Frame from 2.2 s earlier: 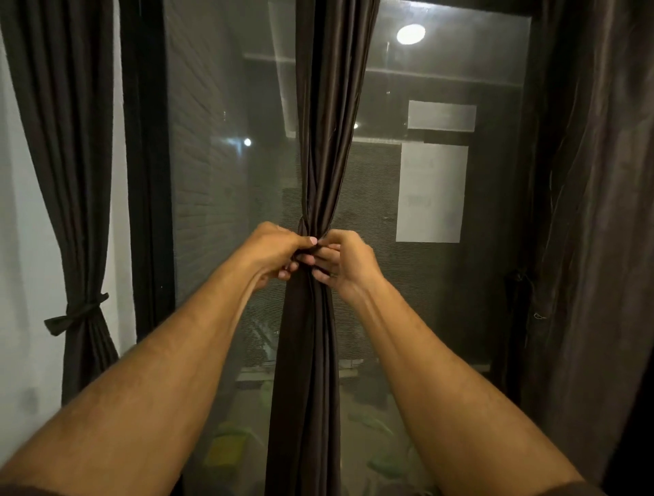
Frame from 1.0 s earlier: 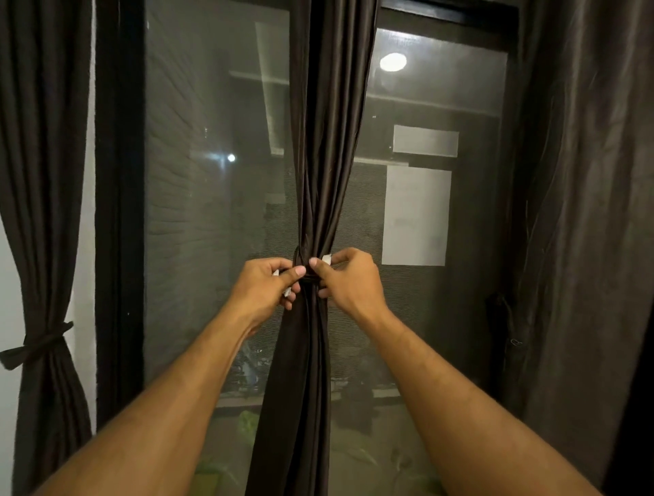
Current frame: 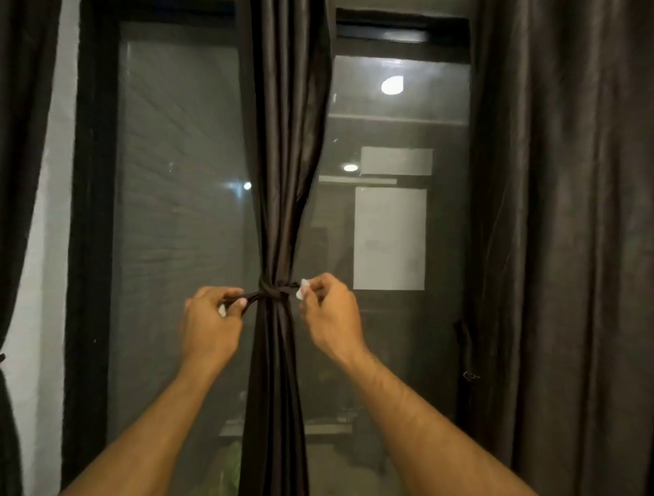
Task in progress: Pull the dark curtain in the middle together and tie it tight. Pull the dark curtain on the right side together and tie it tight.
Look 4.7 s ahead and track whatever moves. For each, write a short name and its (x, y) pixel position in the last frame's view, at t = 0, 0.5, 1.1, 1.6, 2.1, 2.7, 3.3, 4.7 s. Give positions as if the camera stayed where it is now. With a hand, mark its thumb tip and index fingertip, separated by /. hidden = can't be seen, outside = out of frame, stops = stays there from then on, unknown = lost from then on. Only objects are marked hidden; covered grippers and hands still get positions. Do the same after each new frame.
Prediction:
dark brown curtain: (276, 261) (234, 304) stops
dark brown curtain: (562, 245) (562, 245) (594, 135) (637, 106) outside (600, 121) (590, 123) (484, 136)
left hand: (239, 301)/(238, 294) (439, 257)/(429, 234) (537, 133)/(496, 88) (525, 108)/(535, 87) (518, 130)/(519, 114) (503, 136)/(523, 126) (496, 150)/(535, 126) (440, 166)/(457, 139)
right hand: (306, 282)/(304, 295) (485, 264)/(511, 237) (576, 162)/(632, 136) (545, 137)/(536, 107) (511, 90)/(492, 104) (557, 142)/(562, 118) (609, 96)/(651, 93) (442, 159)/(449, 129)

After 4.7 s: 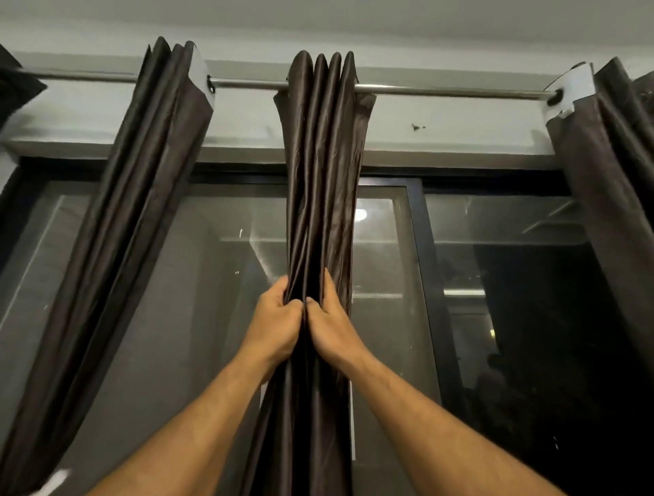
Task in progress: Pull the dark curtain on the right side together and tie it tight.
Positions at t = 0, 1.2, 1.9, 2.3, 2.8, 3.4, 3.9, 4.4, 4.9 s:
dark brown curtain: (317, 276) outside outside outside outside outside outside outside outside
left hand: (298, 307)/(316, 275) outside outside outside outside outside outside outside outside
right hand: (307, 297)/(319, 262) outside outside outside outside outside outside outside outside

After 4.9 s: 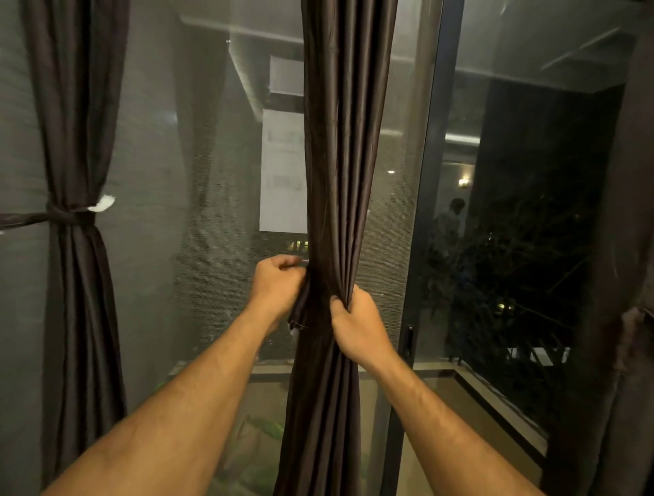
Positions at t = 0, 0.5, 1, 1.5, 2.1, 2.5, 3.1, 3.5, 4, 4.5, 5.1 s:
dark brown curtain: (332, 256) (335, 261) (326, 263) (316, 266) (307, 263) (315, 265) (323, 274) (323, 279) (333, 277) (325, 277) (321, 277)
left hand: (304, 270)/(308, 263) (306, 285)/(309, 284) (318, 285)/(312, 293) (315, 276)/(319, 273) (315, 276)/(315, 282) (325, 277)/(319, 288) (303, 312)/(307, 303) (296, 333)/(300, 325) (335, 299)/(326, 317) (333, 302)/(322, 316) (316, 297)/(319, 301)
right hand: (335, 296)/(324, 286) (331, 300)/(324, 285) (315, 302)/(337, 265) (324, 301)/(326, 306) (320, 291)/(327, 294) (314, 300)/(319, 317) (299, 293)/(299, 318) (312, 317)/(317, 316) (317, 331)/(320, 337) (335, 324)/(330, 321) (338, 312)/(345, 294)

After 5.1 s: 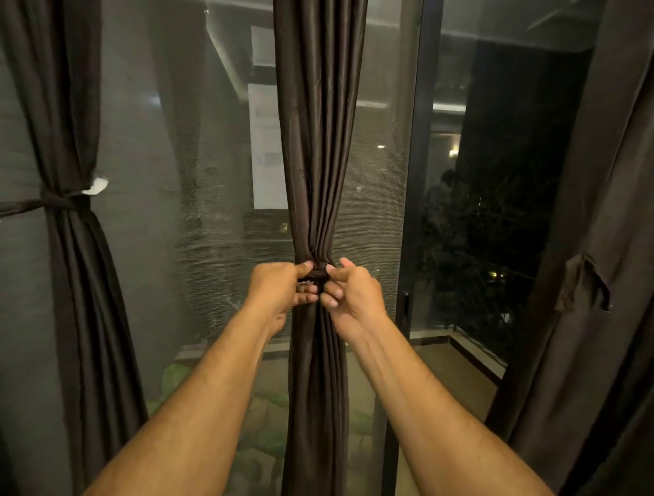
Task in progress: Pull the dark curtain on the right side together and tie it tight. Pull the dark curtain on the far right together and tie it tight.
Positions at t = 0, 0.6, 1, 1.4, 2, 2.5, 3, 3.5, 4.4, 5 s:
dark brown curtain: (315, 251) (314, 254) (329, 258) (333, 262) outside stops
dark brown curtain: (585, 266) (585, 266) (585, 266) (585, 266) (585, 266) (585, 266) outside outside outside outside
left hand: (310, 267)/(313, 270) (309, 278)/(310, 284) (291, 291)/(299, 282) (302, 287)/(306, 278) (565, 268)/(541, 253) (651, 137)/(620, 111) (636, 62)/(646, 6) outside outside outside
right hand: (332, 279)/(337, 262) (331, 274)/(326, 280) (350, 265)/(347, 274) (356, 269)/(353, 276) (565, 273)/(576, 255) outside outside outside outside outside

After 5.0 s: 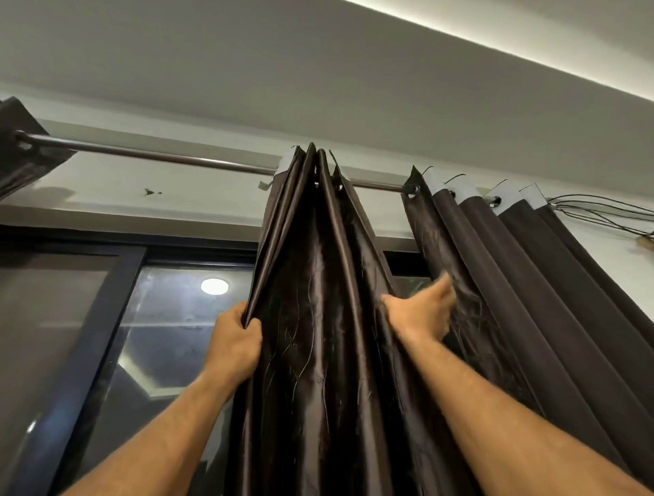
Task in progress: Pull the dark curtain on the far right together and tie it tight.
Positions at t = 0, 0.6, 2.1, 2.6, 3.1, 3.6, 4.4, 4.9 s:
dark brown curtain: (322, 322) (270, 323) outside outside outside outside outside outside
left hand: (254, 320)/(270, 309) (240, 320)/(262, 294) outside unknown
right hand: (384, 297)/(440, 280) (253, 316)/(262, 265) outside unknown

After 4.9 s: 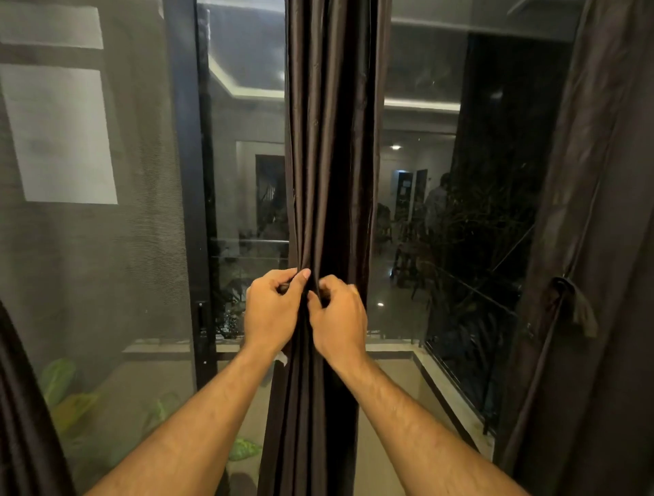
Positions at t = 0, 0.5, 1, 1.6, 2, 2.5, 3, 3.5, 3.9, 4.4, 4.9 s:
dark brown curtain: (327, 245) (338, 250) (319, 254) (309, 266) (313, 259) (311, 249) (311, 257) (300, 263) (291, 258) (288, 261) (288, 274)
left hand: (304, 267)/(306, 269) (308, 269)/(311, 268) (320, 284)/(331, 283) (304, 299)/(308, 295) (292, 279)/(296, 272) (298, 280)/(293, 289) (291, 280)/(289, 287) (280, 281)/(285, 275) (291, 268)/(308, 279) (289, 267)/(299, 278) (284, 280)/(272, 312)
right hand: (312, 290)/(314, 291) (367, 285)/(411, 254) (310, 257)/(308, 258) (321, 261)/(313, 266) (311, 265)/(309, 270) (301, 283)/(298, 282) (307, 284)/(328, 279) (297, 280)/(299, 285) (308, 274)/(293, 276) (300, 281)/(290, 292) (295, 285)/(302, 300)

